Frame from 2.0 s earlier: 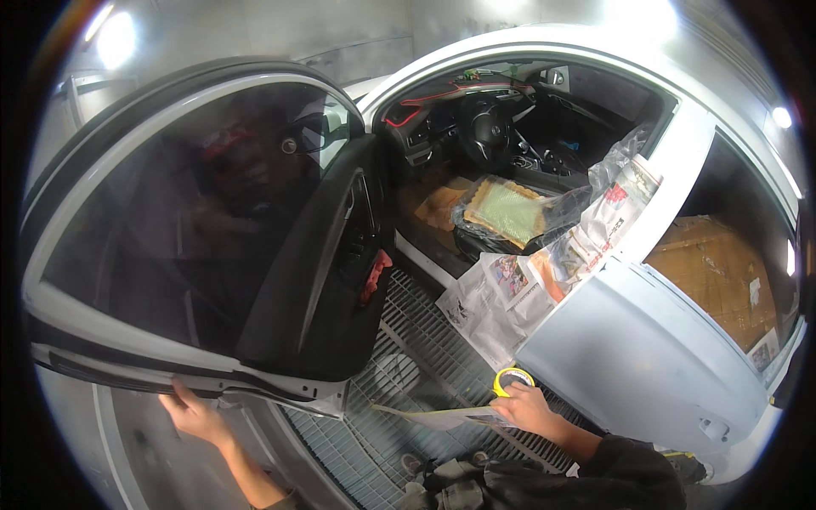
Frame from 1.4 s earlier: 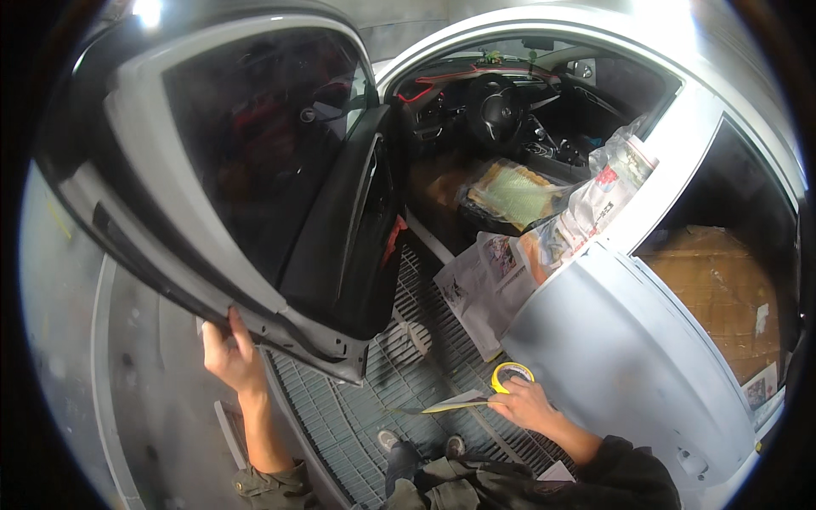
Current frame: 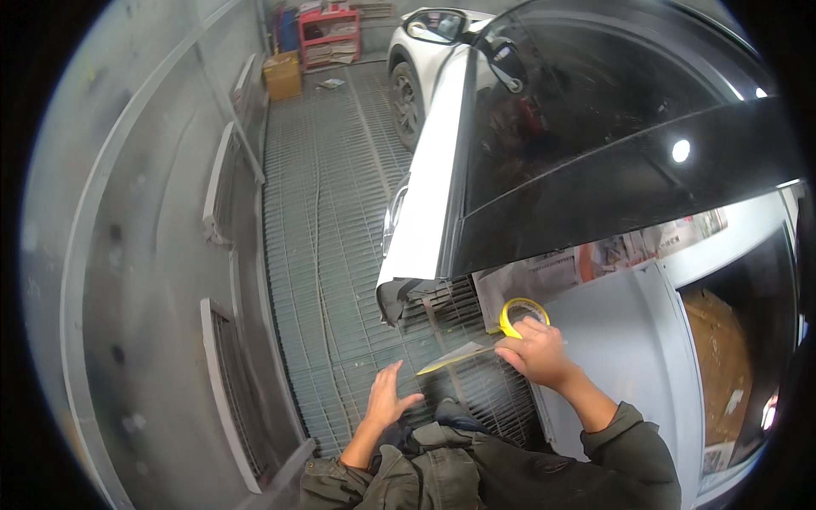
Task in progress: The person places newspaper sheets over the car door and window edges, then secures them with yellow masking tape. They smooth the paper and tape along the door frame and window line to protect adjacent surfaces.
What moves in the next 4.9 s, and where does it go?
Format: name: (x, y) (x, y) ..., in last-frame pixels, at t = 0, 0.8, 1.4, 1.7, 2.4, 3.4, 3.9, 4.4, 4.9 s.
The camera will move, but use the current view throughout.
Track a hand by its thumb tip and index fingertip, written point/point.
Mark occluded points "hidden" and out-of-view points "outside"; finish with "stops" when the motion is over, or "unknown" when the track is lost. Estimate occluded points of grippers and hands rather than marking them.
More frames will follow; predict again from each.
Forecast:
yellow masking tape roll: (524, 319) (495, 282) (439, 300) (414, 303) (406, 307) (398, 315) (392, 307) (397, 304) (401, 301)
newspaper sheet with yellow taped edge: (459, 356) (449, 321) (424, 294) (417, 285) (416, 284) (416, 288) (411, 288) (417, 287) (420, 294)
left hand: (418, 394)/(398, 362) (408, 349)/(405, 346) (401, 319)/(398, 318) (398, 318)/(396, 318) (397, 316)/(395, 318) (397, 318)/(392, 320) (394, 317)/(390, 316) (400, 323)/(396, 321) (400, 323)/(400, 321)
right hand: (501, 353)/(504, 348) (483, 300)/(482, 295) (430, 301)/(426, 306) (408, 303)/(404, 308) (401, 306)/(396, 312) (392, 312)/(386, 318) (389, 306)/(382, 313) (398, 306)/(389, 311) (404, 302)/(394, 308)

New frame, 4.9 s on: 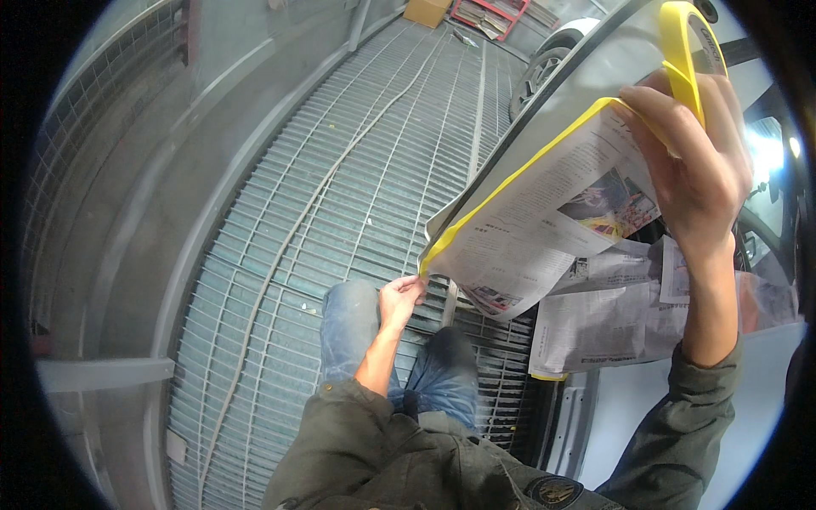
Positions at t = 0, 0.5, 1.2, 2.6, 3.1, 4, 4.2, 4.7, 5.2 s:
yellow masking tape roll: (692, 61) (714, 54) (670, 21) (658, 19) (692, 59) (664, 35) (663, 31) (692, 57) (641, 33)
newspaper sheet with yellow taped edge: (548, 214) (570, 208) (556, 183) (543, 188) (558, 209) (552, 193) (549, 186) (556, 199) (537, 183)
left hand: (422, 281)/(421, 279) (421, 275)/(423, 277) (419, 277)/(416, 285) (420, 260)/(418, 259) (421, 258)/(415, 260) (426, 253)/(422, 249) stops
right hand: (636, 116)/(633, 88) (654, 119)/(648, 88) (609, 93)/(599, 57) (602, 84)/(598, 55) (639, 108)/(639, 88) (611, 88)/(606, 59) (611, 84)/(607, 59) (637, 111)/(632, 84) (583, 62)/(588, 47)

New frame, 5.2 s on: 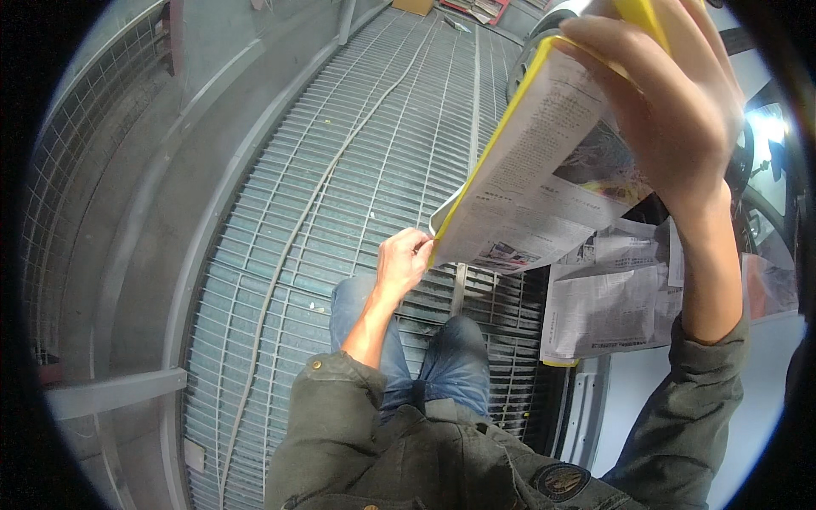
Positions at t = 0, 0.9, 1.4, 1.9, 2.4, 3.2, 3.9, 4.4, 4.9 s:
yellow masking tape roll: (650, 18) (664, 11) outside outside (660, 17) (700, 87) (674, 75) stops
newspaper sheet with yellow taped edge: (542, 172) (538, 165) (529, 183) (532, 179) (534, 183) (532, 210) (534, 209) (536, 204) (546, 208)
left hand: (432, 243)/(430, 239) (434, 238)/(430, 235) (437, 235)/(428, 226) (438, 233)/(433, 228) (429, 230)/(424, 228) (410, 228)/(406, 229) (406, 217)/(401, 224) (410, 213)/(406, 207) (424, 199)/(419, 193)
right hand: (589, 48)/(596, 33) (596, 62)/(587, 26) (551, 43)/(545, 14) (551, 41)/(550, 19) (594, 72)/(586, 36) (638, 124)/(653, 113) (625, 110)/(633, 116) (630, 110)/(636, 114) (622, 108)/(628, 110)

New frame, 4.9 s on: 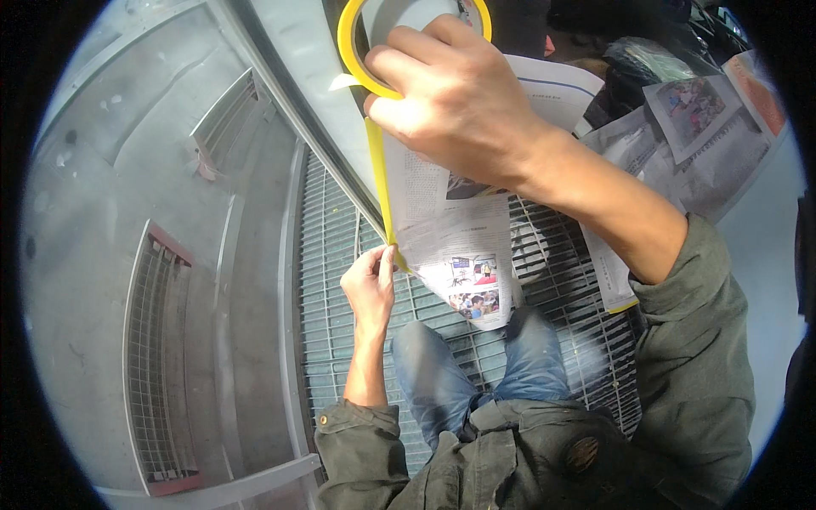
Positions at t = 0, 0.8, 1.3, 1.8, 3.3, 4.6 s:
yellow masking tape roll: (413, 32) (350, 37) (358, 27) (365, 25) (405, 19) (378, 14)
newspaper sheet with yellow taped edge: (459, 204) (468, 190) (467, 178) (468, 178) (474, 195) (472, 183)
left hand: (391, 250)/(388, 247) (394, 235)/(392, 234) (396, 217)/(395, 217) (395, 210)/(395, 211) (408, 208)/(403, 202) (396, 191)/(399, 187)
right hand: (397, 107)/(402, 104) (361, 107)/(356, 101) (363, 97)/(367, 90) (357, 93)/(362, 84) (398, 101)/(398, 89) (367, 87)/(364, 79)

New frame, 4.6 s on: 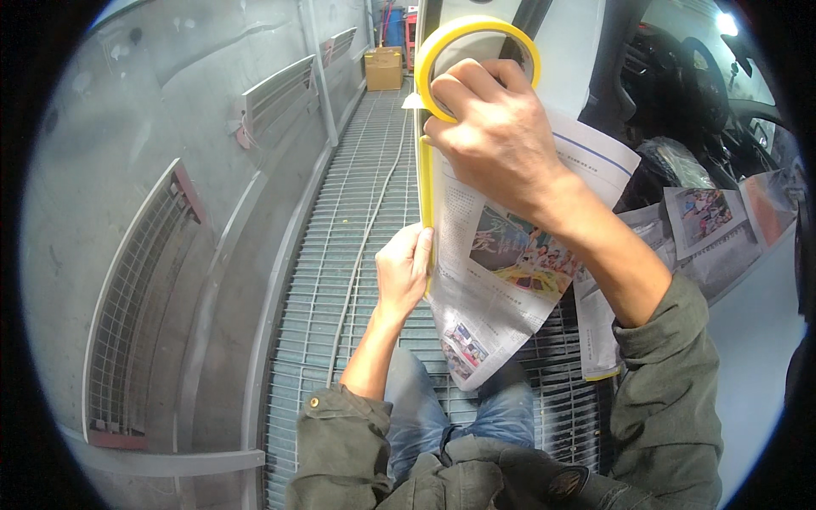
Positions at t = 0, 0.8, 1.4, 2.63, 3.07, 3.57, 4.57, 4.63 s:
yellow masking tape roll: (477, 71) (499, 78) (497, 45) (513, 34) (511, 28) (752, 85) (565, 329) (548, 343)
newspaper sheet with yellow taped edge: (504, 249) (505, 253) (506, 250) (509, 244) (503, 241) (518, 229) (521, 230) (529, 222)
left hand: (429, 232)/(431, 228) (430, 187)/(429, 200) (426, 177)/(423, 199) (427, 120)/(419, 146) (424, 110)/(417, 134) (430, 76)/(415, 97) (444, 329)/(434, 314) (465, 334)/(456, 315)
right hand: (444, 137)/(444, 128) (455, 134)/(456, 121) (447, 102)/(449, 94) (457, 85)/(458, 79) (449, 80)/(449, 69) (672, 90)/(679, 39) (537, 336)/(552, 307) (519, 353)/(534, 318)

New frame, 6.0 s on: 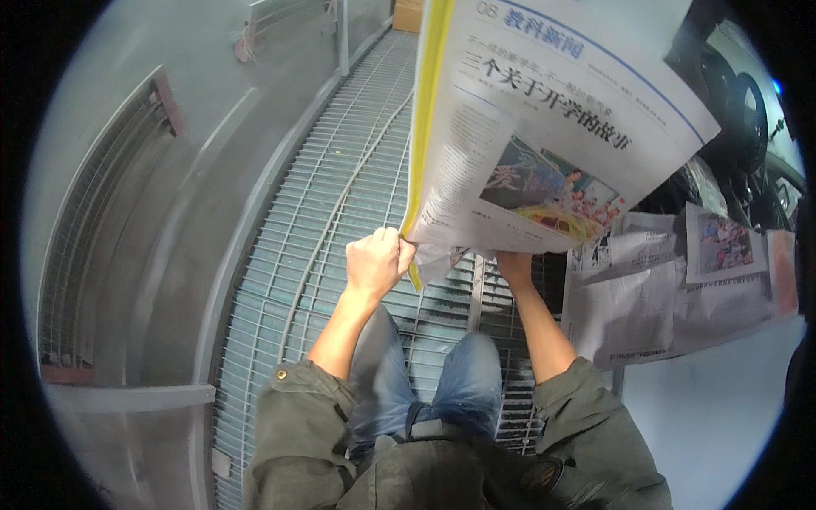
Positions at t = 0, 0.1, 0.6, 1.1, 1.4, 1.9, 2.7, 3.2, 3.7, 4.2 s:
yellow masking tape roll: hidden hidden hidden hidden hidden hidden (515, 252) (477, 256) (478, 233) (467, 222)
newspaper sheet with yellow taped edge: (542, 147) (539, 148) (504, 156) (486, 147) (487, 149) (500, 158) (359, 116) (376, 218) (320, 119) (375, 212)
left hand: (404, 239)/(392, 247) (407, 235)/(395, 242) (411, 276)/(406, 282) (407, 266)/(398, 266) (404, 276)/(401, 272) (411, 286)/(413, 283) (456, 253)/(452, 235) (459, 249)/(458, 243) (461, 242)/(454, 220) (451, 227)/(463, 221)
right hand: (493, 237)/(498, 222) (493, 236)/(501, 220) (488, 235)/(497, 218) (482, 230)/(490, 214) (483, 232)/(493, 214) (483, 231)/(499, 213) (479, 236)/(497, 230) (468, 262)/(485, 239) (456, 234)/(456, 233) (459, 224)/(464, 233)

